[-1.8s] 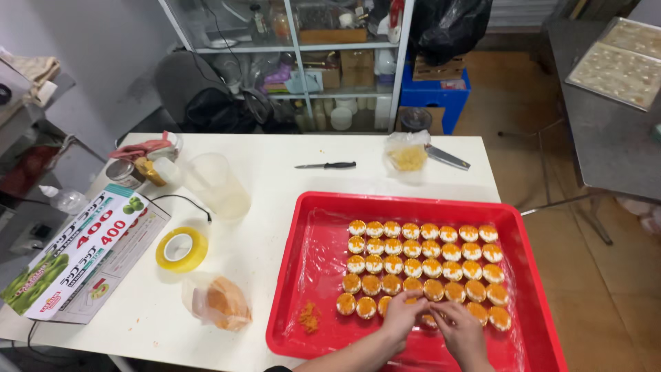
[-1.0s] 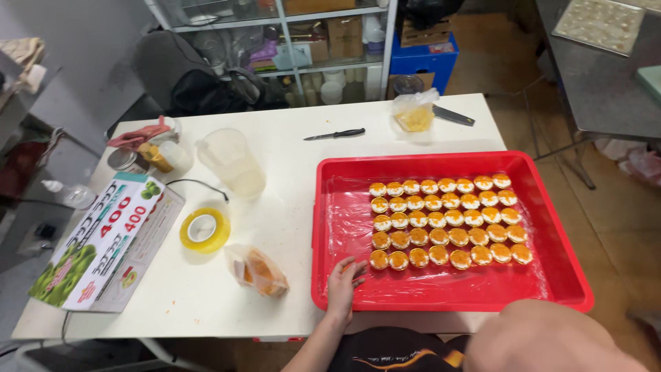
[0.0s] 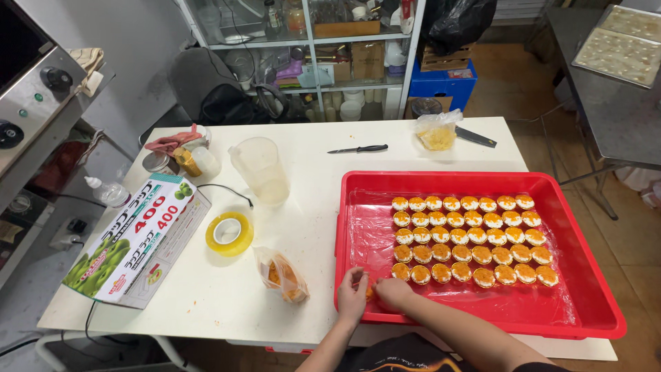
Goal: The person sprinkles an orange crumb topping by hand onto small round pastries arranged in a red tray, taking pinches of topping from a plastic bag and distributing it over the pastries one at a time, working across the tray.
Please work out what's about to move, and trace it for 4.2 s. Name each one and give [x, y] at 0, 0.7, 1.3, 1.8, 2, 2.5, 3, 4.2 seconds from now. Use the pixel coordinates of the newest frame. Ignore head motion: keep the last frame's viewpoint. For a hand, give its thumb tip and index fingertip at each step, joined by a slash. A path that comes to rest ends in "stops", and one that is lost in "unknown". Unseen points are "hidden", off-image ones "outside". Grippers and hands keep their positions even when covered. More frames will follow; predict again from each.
pinch of orange topping: hidden hidden [364, 280] [378, 283] [376, 283] [377, 283] [379, 283] [450, 284]
left hand: [366, 272]/[365, 264] [358, 282]/[356, 278] [373, 276]/[368, 266] [381, 280]/[380, 276] [379, 281]/[378, 278] [380, 281]/[376, 280] [381, 281]/[377, 280] [443, 282]/[445, 281]
right hand: [375, 297]/[372, 288] [387, 298]/[389, 295] [369, 291]/[371, 285] [375, 283]/[376, 284] [374, 286]/[373, 284] [374, 284]/[375, 287] [374, 282]/[374, 285] [462, 286]/[457, 284]

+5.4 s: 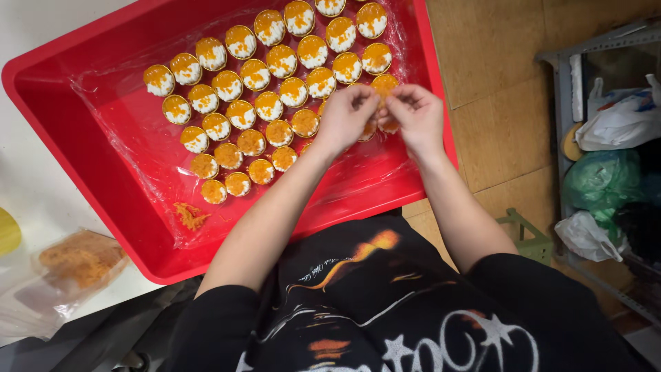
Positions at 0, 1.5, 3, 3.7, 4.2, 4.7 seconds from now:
pinch of orange topping: [383, 97] [384, 59] [383, 74] [380, 63] stops
left hand: [376, 98]/[378, 102] [369, 62]/[375, 54] [382, 63]/[381, 63] [373, 66]/[373, 59] [363, 59]/[367, 47] [366, 57]/[368, 45]
right hand: [390, 97]/[390, 94] [394, 71]/[393, 60] [382, 76]/[382, 62] [383, 70]/[383, 62] [384, 69]/[386, 62] [377, 75]/[383, 76]

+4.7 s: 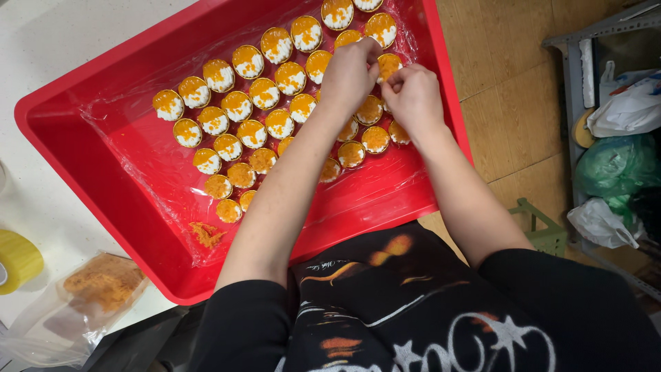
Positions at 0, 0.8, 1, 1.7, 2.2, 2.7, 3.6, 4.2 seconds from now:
left hand: [374, 66]/[376, 53] [367, 77]/[377, 71] [365, 68]/[373, 54] [372, 56]/[367, 38] [351, 106]/[343, 97] [335, 150]/[328, 141] [336, 154]/[328, 144] [349, 142]/[339, 129]
right hand: [386, 83]/[392, 84] [397, 86]/[397, 66] [394, 81]/[392, 60] [386, 72]/[390, 72] [392, 81]/[388, 68] [402, 94]/[402, 67] [401, 92]/[400, 54] [384, 116]/[379, 103]

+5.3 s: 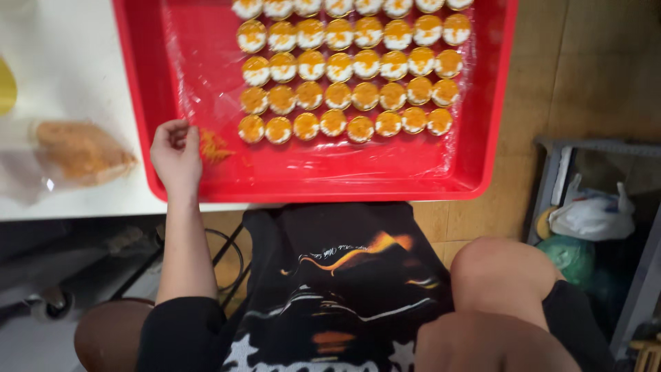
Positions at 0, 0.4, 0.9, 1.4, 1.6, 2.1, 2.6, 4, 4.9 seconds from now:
pinch of orange topping: hidden [229, 145] [237, 149] [254, 156] [268, 166] hidden hidden hidden hidden
pinch of orange topping: hidden hidden hidden hidden hidden hidden hidden [261, 145] [410, 132]
left hand: [195, 128]/[187, 124] [226, 147]/[225, 138] [238, 155]/[235, 146] [247, 157]/[257, 156] [262, 168]/[270, 163] [225, 122]/[222, 111] [224, 134]/[223, 126] [224, 149]/[232, 136] [403, 139]/[401, 137]
right hand: outside [266, 192]/[265, 182] [276, 161]/[283, 159] [256, 165]/[262, 163] [269, 176]/[276, 177] outside [228, 227]/[230, 215] [265, 145]/[265, 148] [417, 129]/[413, 131]

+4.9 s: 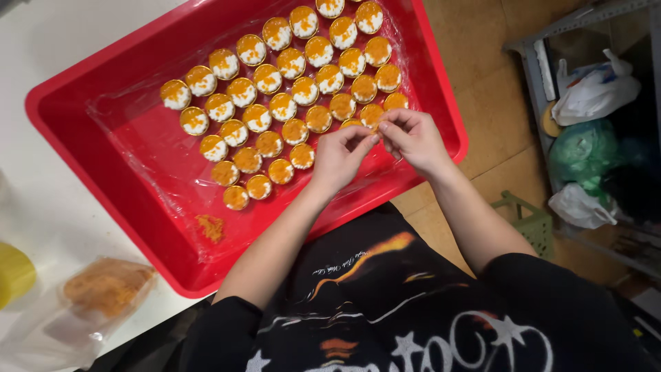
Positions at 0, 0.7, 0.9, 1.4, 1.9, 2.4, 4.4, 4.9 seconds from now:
pinch of orange topping: [378, 129] [391, 47] [389, 49] [390, 51] hidden hidden hidden hidden
left hand: [374, 139]/[373, 137] [363, 140]/[363, 134] [363, 140]/[363, 135] [364, 144]/[363, 140] [337, 127]/[336, 126] [305, 158]/[304, 151] [218, 214]/[210, 198] [220, 207]/[220, 197]
right hand: [383, 123]/[380, 127] [393, 44]/[395, 42] [392, 45]/[394, 43] [398, 54]/[387, 42] [355, 81]/[353, 60] [302, 154]/[303, 149] unknown

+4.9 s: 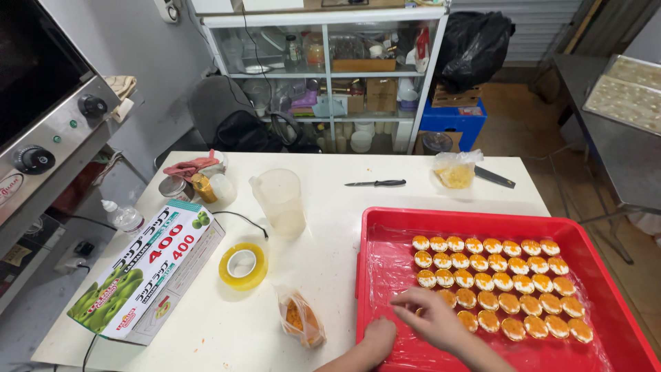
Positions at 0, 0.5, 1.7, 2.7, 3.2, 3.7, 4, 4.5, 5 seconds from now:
pinch of orange topping: hidden [400, 338] [401, 341] [409, 328] [442, 322] hidden hidden hidden hidden
left hand: [389, 335]/[390, 329] [397, 338]/[393, 326] [403, 341]/[397, 334] [409, 325]/[410, 329] [409, 345]/[404, 339] [410, 345]/[405, 339] [411, 344]/[406, 337] [399, 321]/[397, 303] [399, 322]/[398, 308]
right hand: [400, 315]/[397, 307] [399, 339]/[399, 327] [400, 339]/[404, 341] [409, 322]/[407, 324] [451, 322]/[443, 323] unknown

